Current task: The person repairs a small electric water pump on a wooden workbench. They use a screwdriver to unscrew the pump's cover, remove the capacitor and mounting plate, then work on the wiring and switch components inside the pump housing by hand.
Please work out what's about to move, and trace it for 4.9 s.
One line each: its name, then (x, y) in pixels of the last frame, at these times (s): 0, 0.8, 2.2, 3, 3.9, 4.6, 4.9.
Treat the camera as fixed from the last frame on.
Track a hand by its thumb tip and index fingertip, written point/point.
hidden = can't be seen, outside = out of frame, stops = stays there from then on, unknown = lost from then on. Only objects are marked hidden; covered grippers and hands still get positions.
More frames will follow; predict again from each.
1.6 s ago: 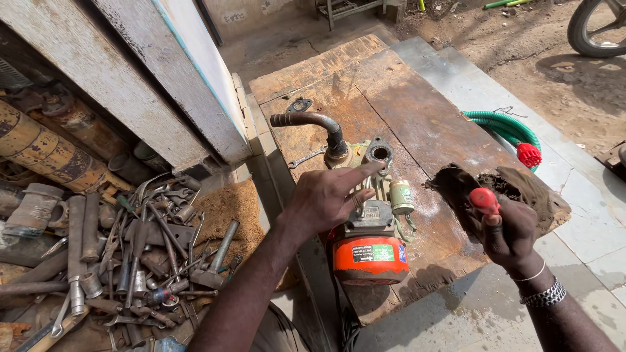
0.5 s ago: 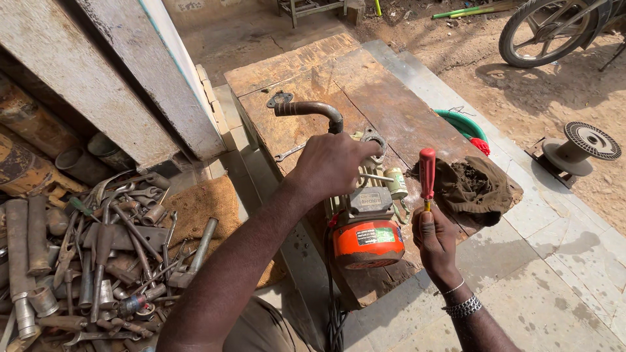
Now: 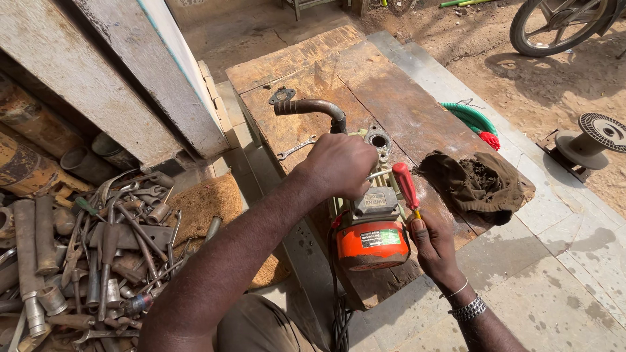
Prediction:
small metal T-handle wrench: (378, 174) (369, 177) (372, 175) (374, 175) (368, 179) (357, 176) (350, 160)
left hand: (365, 186)/(364, 163) (373, 160)/(382, 149) (341, 171)/(344, 165) (347, 167)/(340, 160) (360, 156)/(370, 149) (353, 168)/(358, 165) (350, 153)/(339, 156)

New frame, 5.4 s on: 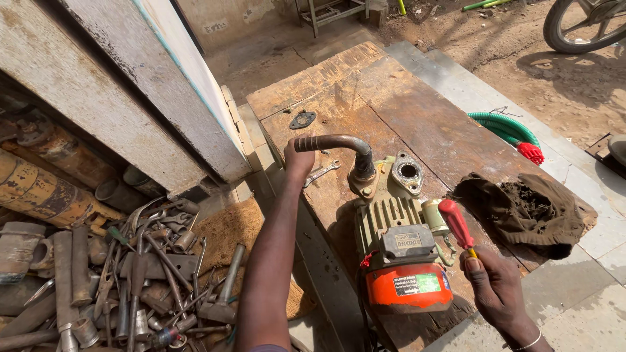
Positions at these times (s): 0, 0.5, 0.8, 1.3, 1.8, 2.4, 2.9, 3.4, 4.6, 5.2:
red-handled screwdriver: (466, 241) (459, 249) (471, 235) (487, 185) (430, 181) (431, 192) (453, 178) (402, 180) (412, 172) (416, 170)
small metal T-handle wrench: (346, 162) (326, 143) stops
left hand: (318, 127)/(320, 137) (325, 137)/(314, 125) (305, 148)/(305, 125) (385, 230)/(397, 212) (401, 222)/(405, 212) (411, 227)/(415, 218) (409, 225)/(419, 211) (425, 213)/(402, 206) (411, 212)/(414, 202) (401, 219)/(410, 207)
right hand: (468, 257)/(467, 268) (466, 264)/(467, 275) (474, 256)/(463, 256) (552, 155)/(503, 150) (460, 166)/(436, 159) (443, 170)/(448, 165) (520, 124)/(471, 163) (430, 140)/(389, 130) (409, 198)/(399, 180) (406, 200)/(400, 173)

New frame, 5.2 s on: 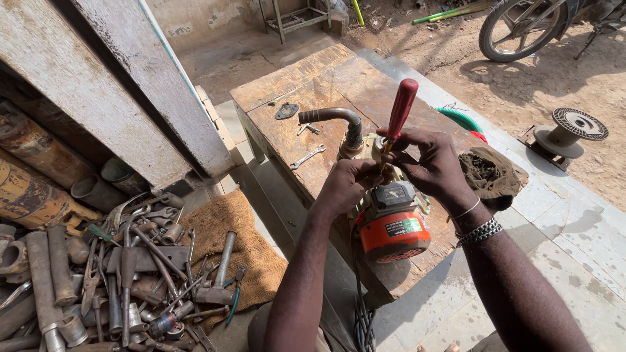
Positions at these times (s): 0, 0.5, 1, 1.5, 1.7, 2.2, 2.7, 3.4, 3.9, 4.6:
red-handled screwdriver: (393, 133) (390, 137) (445, 115) (418, 135) (410, 140) (423, 138) (426, 141) (428, 139) (418, 132) (416, 129)
left hand: (379, 182)/(387, 171) (374, 190)/(375, 178) (366, 193)/(368, 188) (358, 169)/(360, 174) (347, 161)/(351, 156) (408, 175)/(403, 173) (412, 173)/(418, 164) (431, 168)/(424, 161) (420, 157)/(409, 140) (422, 155)/(413, 156)
right hand: (386, 159)/(381, 136) (379, 165)/(373, 140) (424, 143)/(423, 124) (407, 159)/(406, 143) (402, 163)/(404, 149) (405, 151)/(413, 127) (450, 73)/(429, 104) (437, 72)/(426, 98) (404, 141)/(405, 123) (404, 152)/(405, 134)

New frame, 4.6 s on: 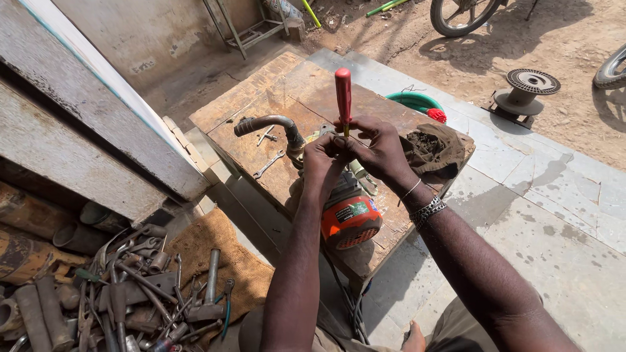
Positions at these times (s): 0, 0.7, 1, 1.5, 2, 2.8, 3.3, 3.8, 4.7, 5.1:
red-handled screwdriver: (345, 117) (352, 119) (348, 121) (356, 122) (385, 119) (375, 178) (375, 179) (374, 180) (360, 164) (360, 163)
grey terminal box cover: (343, 185) (343, 185) (343, 185) (343, 185) (343, 185) (343, 185) (343, 185) (334, 187) (266, 126) (266, 126)
left hand: (359, 140)/(353, 142) (361, 149)/(354, 147) (358, 150)/(358, 144) (351, 171)/(355, 160) (351, 175)/(346, 168) (334, 173)/(333, 173) (323, 123)/(321, 144) (348, 205)/(321, 181) (267, 140)/(247, 134) (255, 144)/(257, 136)
right hand: (340, 140)/(337, 124) (345, 142)/(345, 129) (349, 141)/(342, 127) (353, 145)/(343, 125) (380, 143)/(371, 123) (379, 202)/(379, 192) (376, 201)/(375, 190) (376, 199)/(376, 188) (394, 203)/(391, 187) (394, 206)/(392, 189)

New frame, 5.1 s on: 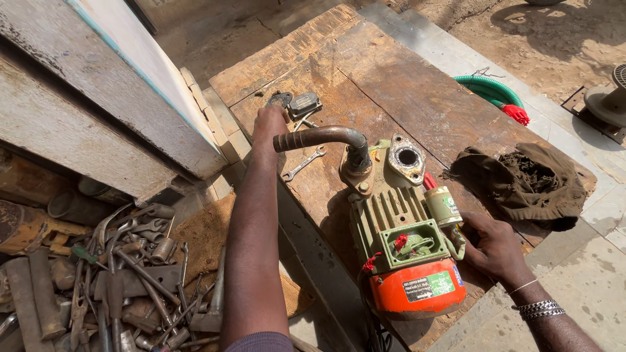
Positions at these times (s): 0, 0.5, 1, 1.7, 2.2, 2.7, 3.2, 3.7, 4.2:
red-handled screwdriver: (433, 186) (445, 176) stops
orange and green water pump: (401, 233) (401, 233) (401, 233) (401, 233) (404, 229) (416, 229) (437, 234) stops
red taped wires: (401, 242) (401, 242) (401, 242) (401, 242) (401, 242) (401, 242) (401, 242) (401, 242) (456, 251)
left hand: (288, 128)/(292, 117) (299, 213)/(294, 199) outside outside outside (398, 245)/(404, 225) (433, 262)/(424, 238) (441, 266)/(435, 234) (437, 269)/(433, 241)
right hand: (456, 236)/(457, 213) (456, 225)/(459, 205) (476, 205)/(483, 191) (475, 217)/(482, 195) (395, 266)/(452, 208) (422, 286)/(474, 224) (478, 266)/(496, 205) (454, 279)/(462, 235) (511, 239)/(488, 230)

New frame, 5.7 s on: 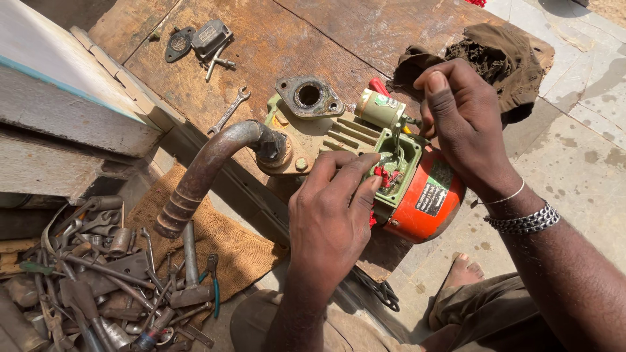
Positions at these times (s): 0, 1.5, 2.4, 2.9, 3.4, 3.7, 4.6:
left hand: (374, 183)/(374, 156) (386, 168)/(378, 166) (387, 193)/(383, 162) (380, 209)/(369, 162) (377, 209)/(369, 167) (377, 209)/(369, 166) (395, 195)/(379, 164)
right hand: (423, 85)/(423, 88) (411, 175)/(396, 158) (412, 168)/(410, 160) (402, 168)/(397, 158) (402, 170)/(395, 166) (408, 169)/(400, 166) (413, 180)/(406, 176)

